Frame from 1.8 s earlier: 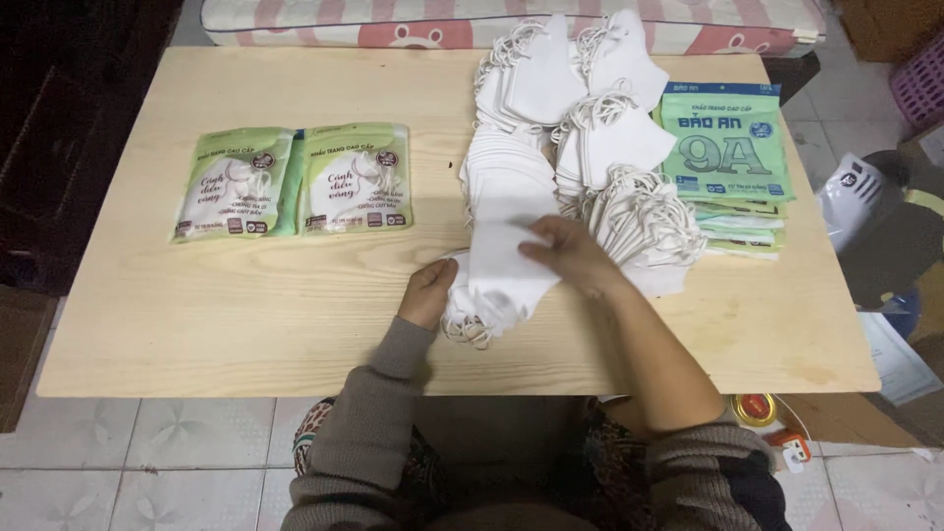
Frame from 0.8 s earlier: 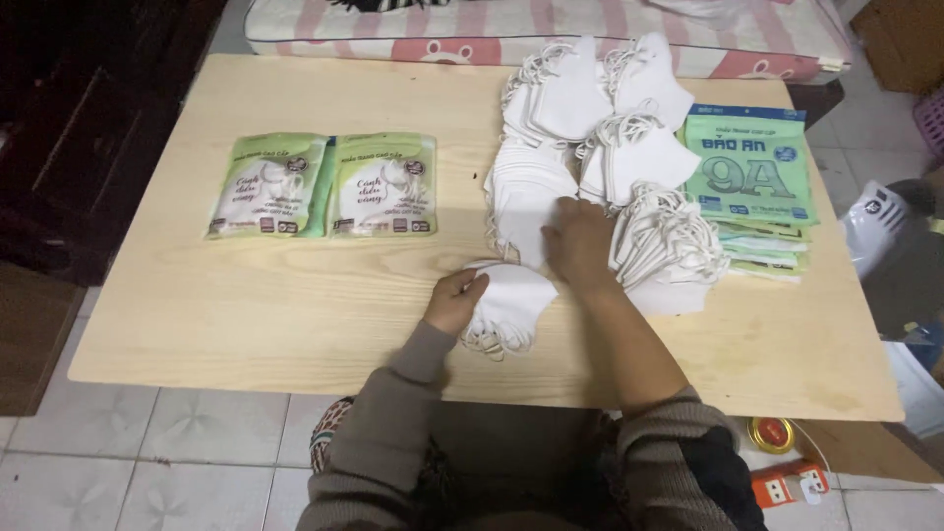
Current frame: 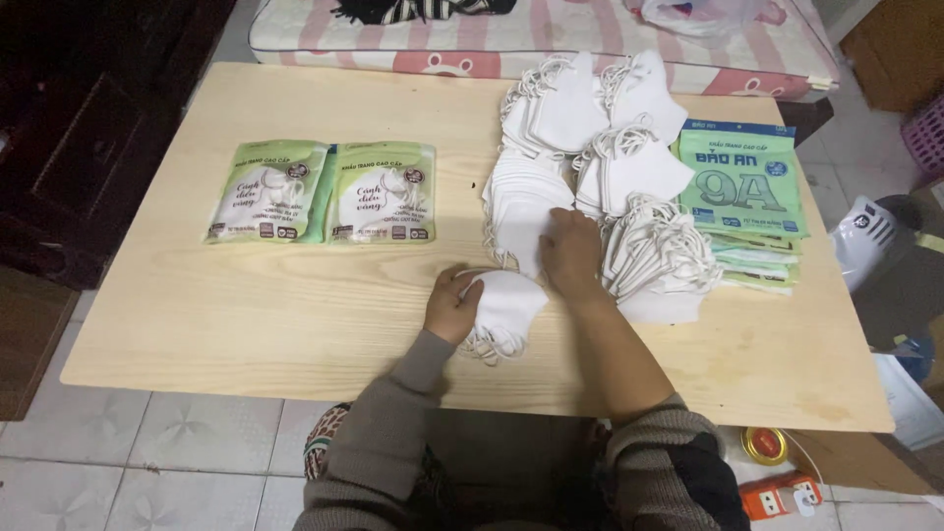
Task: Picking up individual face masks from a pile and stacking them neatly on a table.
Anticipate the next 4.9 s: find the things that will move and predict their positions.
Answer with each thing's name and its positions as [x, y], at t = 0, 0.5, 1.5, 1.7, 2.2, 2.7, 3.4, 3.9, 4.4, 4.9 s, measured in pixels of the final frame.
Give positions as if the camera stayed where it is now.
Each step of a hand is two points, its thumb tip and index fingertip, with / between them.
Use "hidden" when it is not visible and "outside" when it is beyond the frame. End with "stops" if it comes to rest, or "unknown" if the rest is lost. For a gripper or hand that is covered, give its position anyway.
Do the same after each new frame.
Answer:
stack of white face masks: [501, 310] [498, 305] [500, 306] [500, 303] [494, 307] [500, 306] [499, 302] [491, 306] [465, 273] [432, 260]
white face mask: [524, 233] [525, 236] [505, 301] hidden hidden hidden hidden hidden hidden hidden
white face mask: hidden hidden [527, 226] [527, 226] [535, 231] [504, 299] hidden hidden hidden hidden
white face mask: hidden hidden hidden hidden hidden [528, 219] [521, 224] [527, 241] [466, 265] hidden
small bunch of white face masks: hidden hidden hidden hidden hidden hidden hidden hidden [492, 320] [504, 275]
left hand: [480, 281]/[479, 272] [470, 272]/[478, 265] [473, 275]/[480, 267] [473, 273]/[480, 266] [468, 273]/[474, 267] [470, 271]/[479, 267] [470, 275]/[473, 263] [466, 285]/[479, 277] [423, 257]/[425, 268] [391, 248]/[396, 246]
right hand: [546, 238]/[552, 215] [560, 221]/[561, 217] [540, 247]/[539, 240] [540, 241]/[554, 213] [562, 222]/[564, 216] [518, 278]/[521, 273] [538, 231]/[555, 203] [540, 238]/[546, 228] [517, 271]/[523, 257] [514, 265]/[519, 241]

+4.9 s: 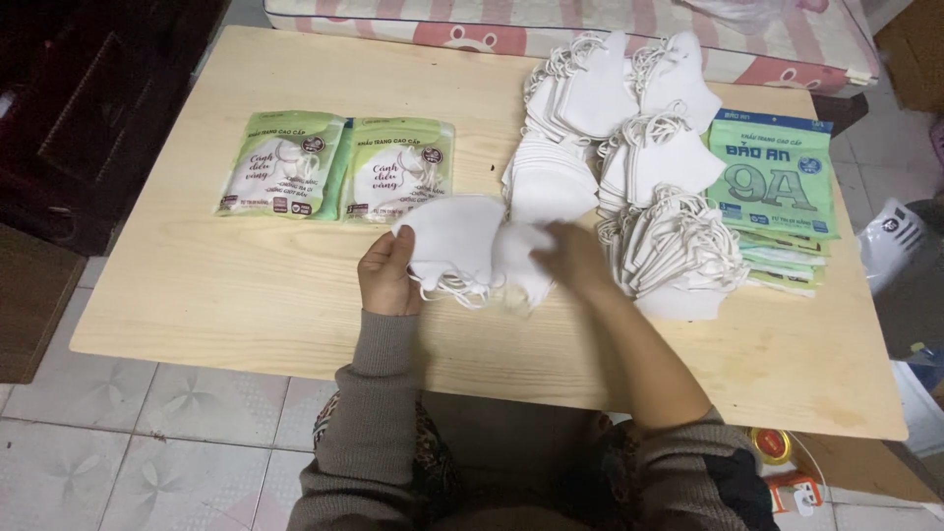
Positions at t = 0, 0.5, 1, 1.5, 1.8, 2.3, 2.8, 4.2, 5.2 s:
stack of white face masks: [450, 245] [505, 289] [509, 292] [508, 294] [502, 298] [515, 294] [515, 297] [498, 298] [430, 236]
small bunch of white face masks: [521, 263] [540, 221] hidden hidden hidden hidden hidden hidden hidden
white face mask: hidden hidden [537, 221] [537, 228] [535, 264] [518, 288] [517, 291] hidden hidden
white face mask: hidden hidden hidden hidden hidden hidden [545, 218] [556, 258] [432, 230]
left hand: [408, 230]/[413, 228] [479, 257]/[485, 260] [484, 259]/[489, 262] [484, 261]/[486, 261] [483, 257]/[487, 260] [488, 255]/[497, 263] [489, 265]/[494, 266] [467, 262]/[478, 261] [384, 229]/[389, 218]
right hand: [533, 254]/[539, 228] [571, 213]/[571, 195] [563, 222]/[572, 207] [566, 220]/[571, 214] [554, 246]/[567, 230] [536, 275]/[547, 264] [555, 241]/[557, 226] [576, 237]/[589, 226] [512, 299]/[531, 260]

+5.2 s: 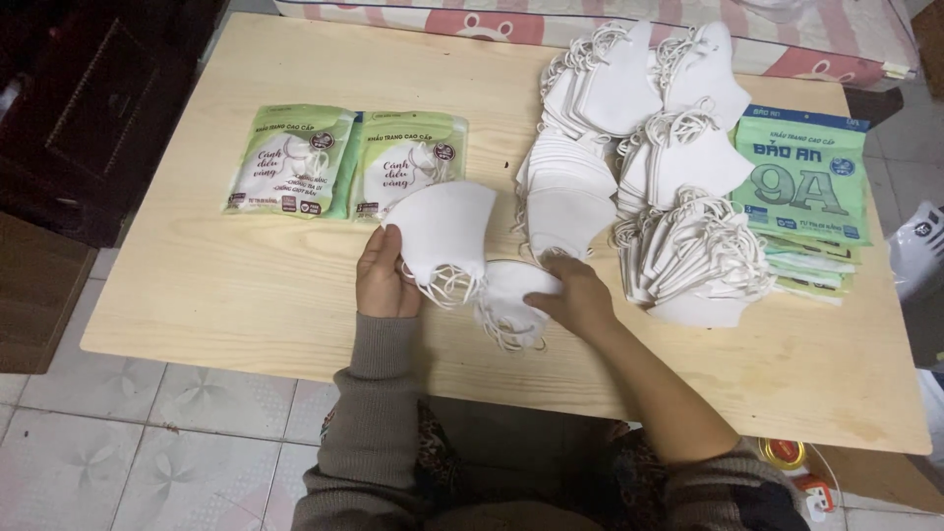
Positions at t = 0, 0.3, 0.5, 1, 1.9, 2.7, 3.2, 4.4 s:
stack of white face masks: [441, 236] [440, 239] [456, 250] [517, 293] [524, 295] [527, 299] [528, 302] [519, 309]
small bunch of white face masks: [515, 299] [515, 297] [557, 242] hidden hidden hidden hidden hidden
white face mask: hidden hidden hidden [555, 241] [529, 290] [530, 294] [531, 298] hidden
white face mask: hidden hidden hidden hidden [567, 228] [567, 228] [567, 228] [558, 281]
left hand: [393, 229]/[398, 218] [389, 234]/[394, 223] [408, 227]/[416, 216] [487, 263]/[496, 259] [495, 261]/[505, 255] [501, 268]/[510, 263] stops
right hand: [524, 301]/[544, 260] [531, 292]/[536, 261] [578, 238]/[592, 216] [590, 234]/[592, 226] [553, 268]/[553, 262] [571, 256]/[590, 213] [571, 257]/[591, 214] [575, 260]/[574, 240]

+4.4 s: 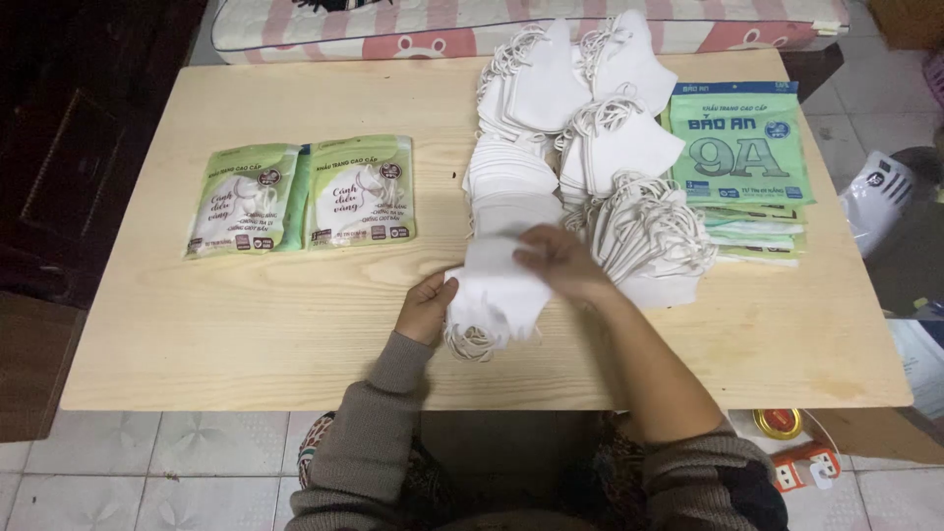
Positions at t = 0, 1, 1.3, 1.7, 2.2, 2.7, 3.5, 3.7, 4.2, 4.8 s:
white face mask: [504, 280] [491, 300] hidden hidden hidden hidden hidden hidden hidden hidden
white face mask: hidden [504, 234] [504, 234] [502, 241] [491, 291] [489, 299] hidden hidden hidden hidden
white face mask: hidden hidden hidden hidden [513, 224] [513, 224] [507, 228] [500, 273] [486, 295] hidden
right hand: [515, 258]/[516, 239] [523, 246]/[532, 212] [522, 250]/[535, 205] [522, 232]/[525, 225] [509, 265]/[509, 253] [501, 273]/[504, 266] [548, 214]/[551, 204] [521, 250]/[522, 238] [503, 276]/[504, 272] [519, 254]/[533, 210]

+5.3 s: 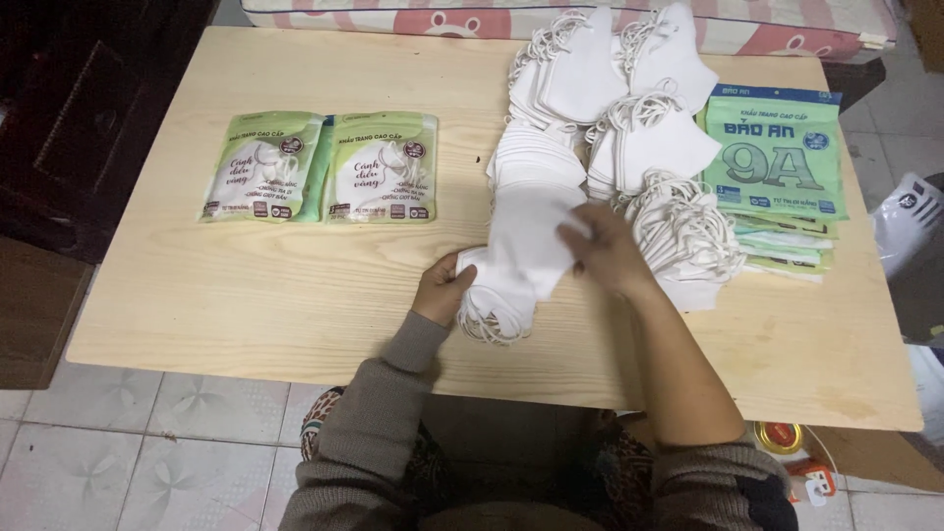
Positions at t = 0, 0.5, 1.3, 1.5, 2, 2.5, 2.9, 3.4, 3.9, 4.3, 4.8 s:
white face mask: [531, 240] [506, 283] hidden hidden hidden hidden hidden hidden hidden hidden hidden
white face mask: hidden [532, 214] [532, 214] [532, 214] [528, 220] [527, 264] [514, 282] hidden hidden hidden hidden
white face mask: hidden hidden hidden hidden hidden hidden [537, 211] [537, 211] [537, 211] [551, 214] [513, 284]
right hand: [566, 226]/[564, 218] [527, 266]/[528, 259] [557, 223]/[566, 189] [563, 224]/[567, 221] [556, 223]/[566, 214] [557, 247]/[557, 233] [541, 265]/[542, 266] [550, 230]/[555, 218] [556, 221]/[567, 188] [596, 203]/[602, 196] [546, 263]/[547, 256]

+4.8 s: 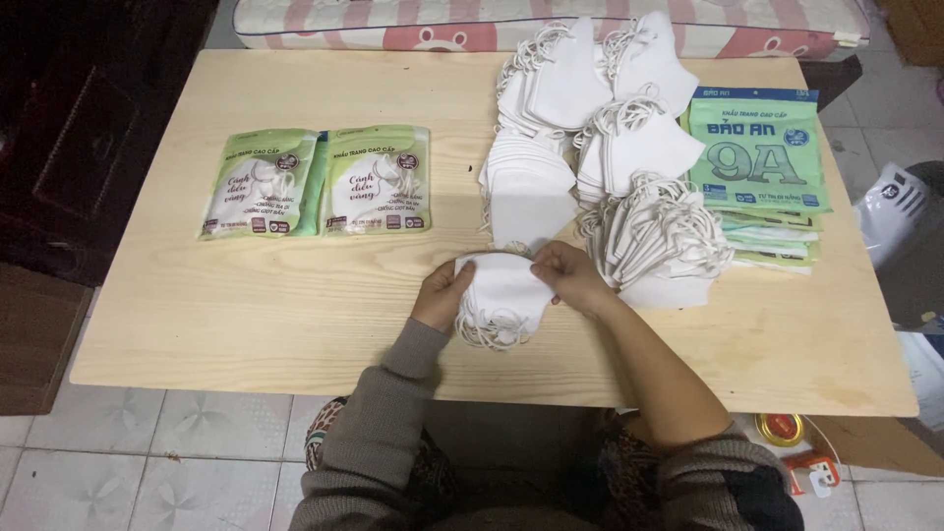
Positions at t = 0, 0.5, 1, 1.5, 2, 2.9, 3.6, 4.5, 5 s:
white face mask: [529, 215] [529, 215] [529, 215] [529, 215] [520, 216] [509, 296] hidden hidden hidden
white face mask: hidden hidden hidden hidden hidden [516, 206] [513, 225] [545, 225] [516, 299]
left hand: [471, 263]/[475, 262] [486, 280]/[483, 259] [490, 284]/[471, 236] [475, 279]/[486, 262] [479, 276]/[483, 262] [477, 267]/[479, 265] [477, 266]/[480, 266] [475, 269]/[478, 267] [468, 265]/[482, 273]
right hand: [536, 269]/[537, 262] [514, 297]/[521, 248] [502, 288]/[504, 257] [538, 214]/[539, 190] [544, 201]/[544, 191] [540, 212]/[541, 199] [543, 212]/[543, 209] [575, 213]/[578, 200] [532, 274]/[541, 260]

